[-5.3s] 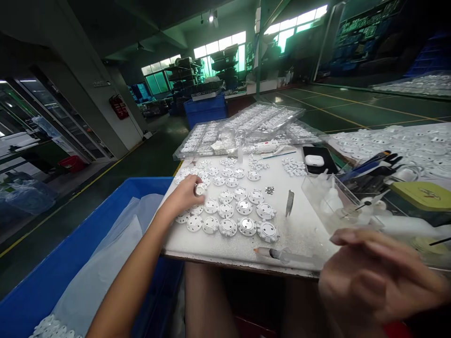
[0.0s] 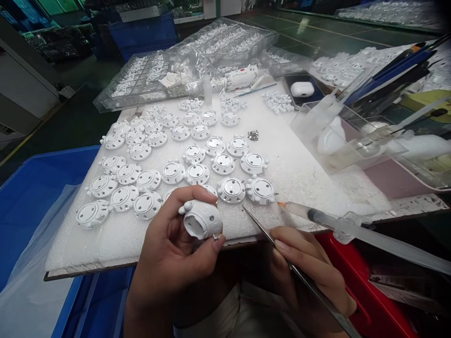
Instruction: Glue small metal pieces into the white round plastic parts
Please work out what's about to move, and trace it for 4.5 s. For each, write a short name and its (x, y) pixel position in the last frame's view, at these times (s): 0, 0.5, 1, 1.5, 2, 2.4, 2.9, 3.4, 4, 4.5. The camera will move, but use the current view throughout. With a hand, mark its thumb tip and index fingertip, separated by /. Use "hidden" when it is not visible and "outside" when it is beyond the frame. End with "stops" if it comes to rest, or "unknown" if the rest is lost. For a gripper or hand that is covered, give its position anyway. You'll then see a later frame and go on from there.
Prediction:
metal tweezers: (300, 272) (301, 275) (301, 275) (347, 274) (310, 271) (312, 273) (317, 264) (317, 261) (353, 272) (356, 283)
white round plastic part: (202, 220) (203, 220) (203, 220) (207, 217) (208, 218) (207, 219) (209, 218) (209, 218) (212, 216) (213, 218)
left hand: (231, 233)/(208, 199) (229, 233)/(209, 200) (229, 233)/(209, 200) (230, 230)/(213, 200) (230, 229)/(213, 201) (231, 229)/(213, 202) (230, 228)/(219, 203) (230, 229)/(218, 203) (230, 229)/(220, 203) (227, 230)/(225, 204)
right hand: (274, 252)/(270, 242) (269, 250)/(273, 242) (271, 248)/(270, 244) (290, 251)/(303, 239) (269, 248)/(275, 236) (272, 248)/(278, 238) (274, 244)/(279, 232) (275, 243)/(281, 228) (293, 247)/(310, 238) (296, 262)/(316, 252)

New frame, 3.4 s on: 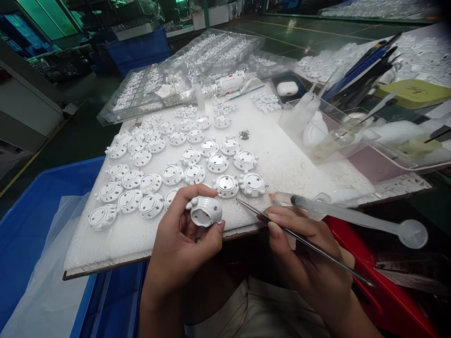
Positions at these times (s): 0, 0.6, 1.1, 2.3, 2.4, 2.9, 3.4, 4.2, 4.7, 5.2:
metal tweezers: (303, 241) (330, 245) (327, 249) (321, 249) (315, 250) (313, 236) (312, 235) (282, 215) (280, 215) (283, 220)
white round plastic part: (205, 210) (208, 210) (210, 212) (188, 205) (188, 204) (193, 206) (193, 206) (204, 209) stops
left hand: (225, 219)/(212, 197) (225, 219)/(215, 197) (223, 222)/(219, 198) (213, 214)/(197, 190) (211, 212)/(196, 188) (216, 214)/(200, 190) (216, 214)/(199, 190) (225, 220)/(213, 198) stops
right hand: (268, 230)/(270, 215) (284, 232)/(293, 220) (283, 242)/(293, 228) (296, 242)/(277, 223) (277, 233)/(276, 219) (273, 227)/(274, 213) (272, 228)/(272, 212) (273, 207)/(262, 208) (266, 208)/(255, 208) (272, 213)/(262, 207)

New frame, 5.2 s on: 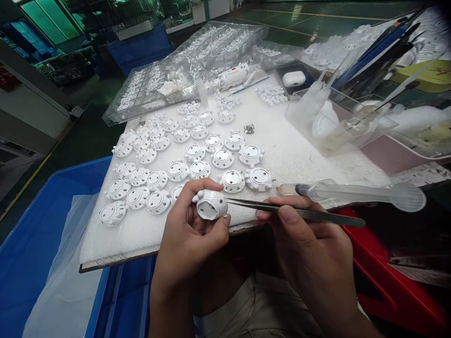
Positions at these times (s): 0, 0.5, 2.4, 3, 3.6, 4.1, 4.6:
metal tweezers: (295, 212) (268, 205) outside (335, 141) stops
glue syringe: (340, 192) (340, 192) (340, 192) (340, 192) hidden (404, 198) (408, 204)
white round plastic part: (211, 205) (212, 207) (155, 148) (163, 150) (171, 151) stops
white round plastic part: (196, 153) (196, 153) (196, 153) (195, 147) (235, 203) (246, 220) (251, 221)
left hand: (230, 215)/(221, 192) (239, 228)/(224, 195) (173, 157)/(179, 144) (206, 155)/(196, 145) (251, 214)/(235, 188) (256, 227)/(248, 204) (257, 227)/(258, 202)
right hand: (281, 207)/(270, 201) (230, 202)/(237, 192) (364, 157)/(350, 146) (383, 170)/(363, 150) unknown

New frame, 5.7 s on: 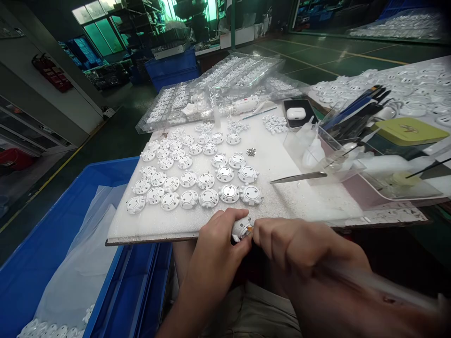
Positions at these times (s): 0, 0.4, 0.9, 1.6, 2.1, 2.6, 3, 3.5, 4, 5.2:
metal tweezers: (300, 177) (300, 177) (300, 177) (272, 163) (269, 163) (267, 162) (277, 153) (222, 167) (219, 169) (197, 169)
glue syringe: (331, 268) (314, 232) (257, 221) stops
white round plastic part: (242, 228) (194, 204) (190, 192) (197, 198) (196, 196) (196, 195) stops
left hand: (244, 236)/(249, 215) (212, 206)/(195, 189) (203, 192)/(184, 180) (202, 192)/(193, 186) (201, 188)/(193, 185) (201, 189)/(194, 185) (206, 192)/(195, 182) (207, 192)/(200, 178) stops
right hand: (422, 256)/(313, 281) (338, 243)/(270, 236) (281, 181)/(289, 173) (265, 163)/(262, 162) (265, 165)/(260, 162) (267, 166)/(261, 163) (259, 159)/(257, 162) (216, 171)/(220, 180) (215, 173)/(220, 182) (195, 177)/(193, 169)

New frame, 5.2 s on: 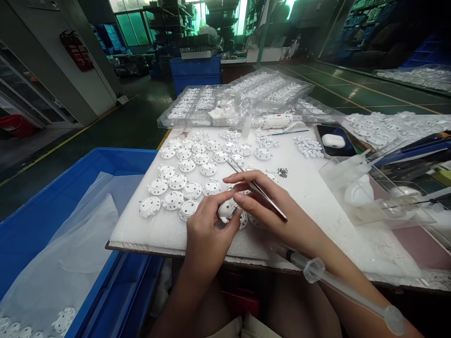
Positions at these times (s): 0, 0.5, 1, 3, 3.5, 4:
metal tweezers: (258, 191) (379, 214) (353, 199) (356, 206) stops
white round plastic part: (228, 209) (220, 194) (229, 171) hidden hidden hidden
white earbud case: (333, 141) (333, 141) (333, 141) (225, 287) (174, 210) (204, 270)
left hand: (234, 207)/(235, 194) (231, 195)/(224, 171) (237, 173)/(232, 163) (236, 331)/(219, 290) (180, 197)/(175, 204) (203, 256)/(200, 258)
right hand: (236, 194)/(230, 183) (339, 202)/(331, 198) (323, 198)/(309, 208) outside/(226, 295) unknown

